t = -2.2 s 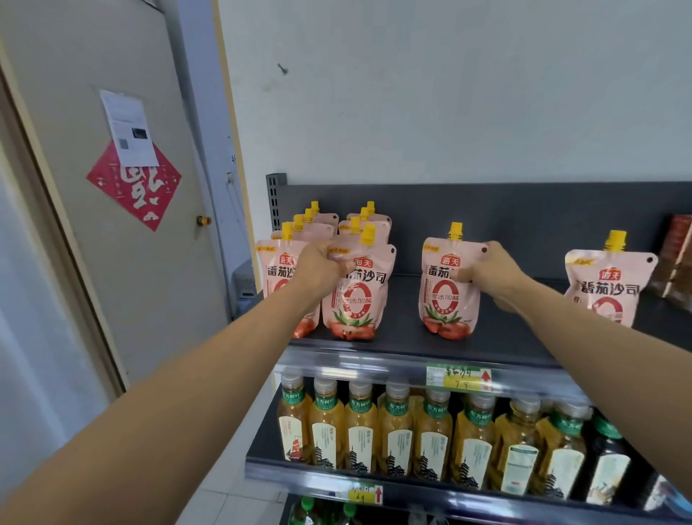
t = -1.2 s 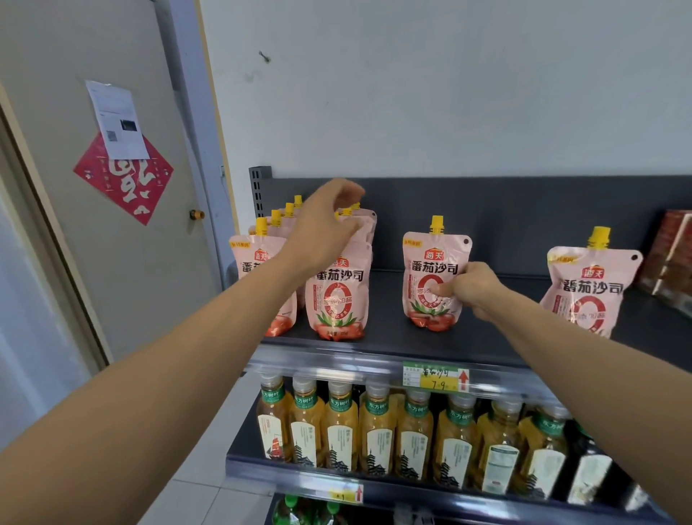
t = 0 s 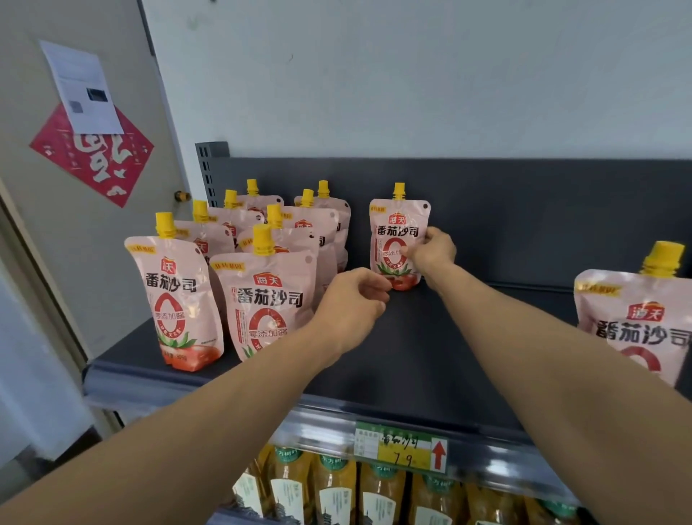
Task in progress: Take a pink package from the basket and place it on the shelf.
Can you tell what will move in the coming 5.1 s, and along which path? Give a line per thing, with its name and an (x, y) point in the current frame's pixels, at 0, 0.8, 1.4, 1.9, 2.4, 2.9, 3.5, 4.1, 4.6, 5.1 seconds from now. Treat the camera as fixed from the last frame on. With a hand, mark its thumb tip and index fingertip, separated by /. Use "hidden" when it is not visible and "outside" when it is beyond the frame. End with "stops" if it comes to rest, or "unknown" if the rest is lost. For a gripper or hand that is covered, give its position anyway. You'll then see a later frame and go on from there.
pink ketchup pouch with yellow cap: (397, 241) (401, 220) stops
left hand: (379, 302)/(391, 285) (413, 357)/(429, 337) outside outside outside outside outside outside outside (317, 507)/(306, 489)
right hand: (398, 248)/(409, 240) (447, 325)/(445, 311) outside outside outside outside outside outside outside (585, 355)/(549, 354)

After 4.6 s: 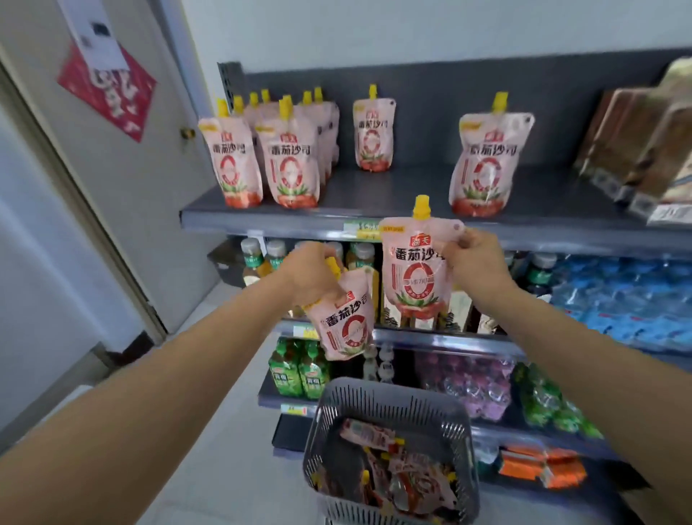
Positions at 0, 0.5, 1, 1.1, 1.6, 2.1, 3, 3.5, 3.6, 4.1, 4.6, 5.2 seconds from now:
pink ketchup pouch with yellow cap: (417, 265) (402, 149) (396, 122) (398, 125) (404, 135) (404, 132) (371, 114) (362, 96) stops
pink ketchup pouch with yellow cap: (345, 315) (332, 194) (345, 155) (349, 151) (359, 159) (358, 160) (356, 161) (357, 158) (360, 155) (363, 146) (364, 146) (366, 153)
left hand: (343, 299)/(343, 276) (322, 166)/(318, 142) (338, 120)/(345, 108) (343, 115)/(351, 99) (362, 135)/(350, 117) (365, 154)/(361, 147) (359, 159)/(362, 148) (358, 155)/(356, 143) (362, 153)/(359, 141) (364, 145)/(362, 130) (365, 148)/(355, 136) (361, 143)/(358, 136)
right hand: (437, 242)/(428, 234) (429, 120)/(418, 126) (423, 106)/(414, 107) (421, 109)/(414, 111) (418, 135)/(415, 126) (404, 144)/(410, 142) (378, 134)/(380, 135) (401, 111)/(397, 116) (404, 98)/(396, 104) (403, 90)/(395, 96) (397, 101)/(391, 104) (395, 111)/(398, 112)

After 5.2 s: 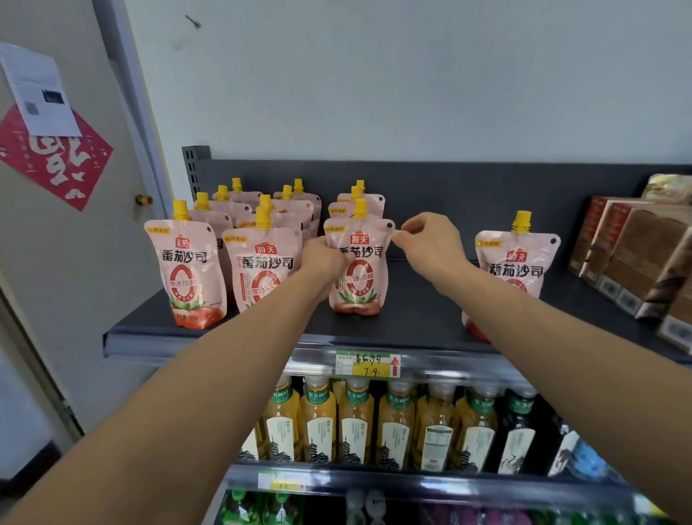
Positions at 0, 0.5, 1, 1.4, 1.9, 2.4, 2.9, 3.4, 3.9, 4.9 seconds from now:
pink ketchup pouch with yellow cap: (359, 265) (375, 251) (385, 233) (384, 235) (365, 251) (348, 254) (347, 237) stops
left hand: (354, 256)/(350, 246) (372, 245)/(370, 231) (371, 270)/(363, 280) (369, 271)/(364, 277) (352, 284)/(343, 287) (348, 292)/(346, 285) (363, 296)/(365, 289) outside/(393, 522) outside outside
right hand: (401, 230)/(401, 229) (380, 224)/(377, 230) (389, 206)/(394, 211) (386, 210)/(391, 212) (366, 227)/(368, 227) (350, 247)/(351, 238) (385, 240)/(387, 230) (423, 521)/(423, 508) outside outside

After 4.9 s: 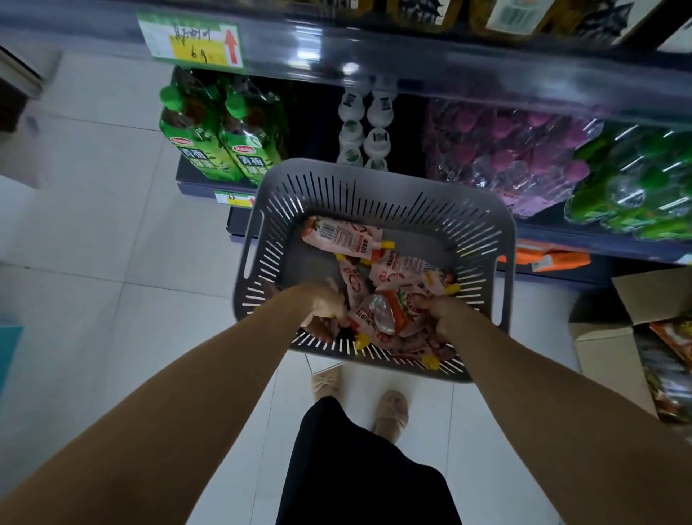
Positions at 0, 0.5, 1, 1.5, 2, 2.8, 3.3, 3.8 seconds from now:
pink ketchup pouch with yellow cap: (322, 323) (318, 297) (313, 223) hidden hidden hidden hidden hidden
pink ketchup pouch with yellow cap: (402, 308) (416, 287) (454, 234) hidden hidden hidden hidden hidden
left hand: (339, 330)/(342, 325) (296, 302)/(303, 297) (279, 211)/(284, 202) unknown
right hand: (404, 301)/(411, 304) (405, 282)/(416, 279) (445, 228)/(446, 207) unknown

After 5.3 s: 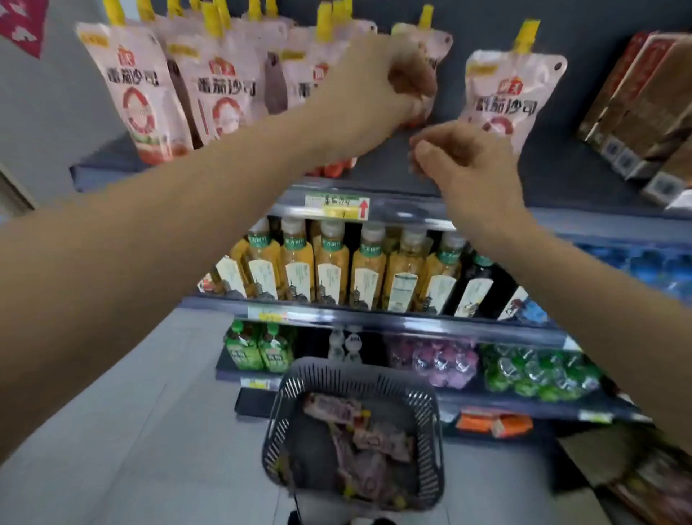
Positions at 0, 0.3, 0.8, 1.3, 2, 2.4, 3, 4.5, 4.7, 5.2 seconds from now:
pink ketchup pouch with yellow cap: (333, 409) (333, 409) (333, 409) (340, 417) (336, 414) (331, 412) (340, 404) (423, 86) (448, 11) (446, 62)
pink ketchup pouch with yellow cap: (384, 441) (384, 441) (384, 441) (377, 448) (377, 442) (380, 438) (397, 401) outside outside (595, 13)
left hand: (415, 93)/(432, 81) (376, 328)/(384, 325) (326, 410)/(331, 416) (331, 432)/(341, 414) (336, 429)/(342, 412) (329, 418)/(337, 405) (333, 382)/(339, 381) (436, 19)/(434, 23) outside (429, 30)/(431, 27)
right hand: (417, 142)/(407, 140) (400, 352)/(396, 354) (392, 434)/(388, 442) (393, 461)/(395, 462) (390, 460)/(392, 438) (389, 450)/(392, 442) (402, 417)/(391, 408) outside outside (577, 22)/(582, 3)

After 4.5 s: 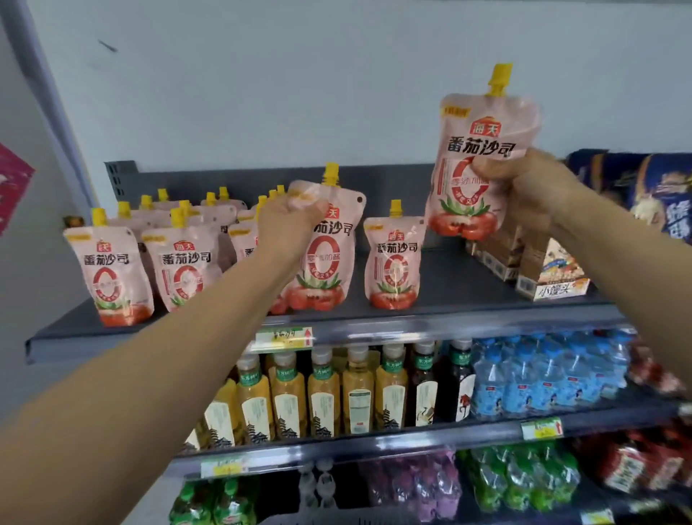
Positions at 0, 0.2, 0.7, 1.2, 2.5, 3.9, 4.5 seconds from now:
pink ketchup pouch with yellow cap: (321, 246) (331, 200) (345, 217) (337, 237) stops
pink ketchup pouch with yellow cap: (478, 165) (479, 138) (433, 181) (412, 199) (386, 215) (384, 205) (384, 205)
left hand: (327, 204)/(325, 207) (331, 160)/(333, 163) (335, 195)/(336, 193) (329, 217)/(323, 214) (327, 199)/(313, 170) (339, 197)/(348, 177) (332, 255)/(343, 242)
right hand: (468, 170)/(460, 151) (467, 142)/(464, 126) (426, 184)/(425, 175) (408, 203)/(407, 195) (382, 223)/(382, 216) (426, 164)/(425, 158) (404, 234)/(420, 222)

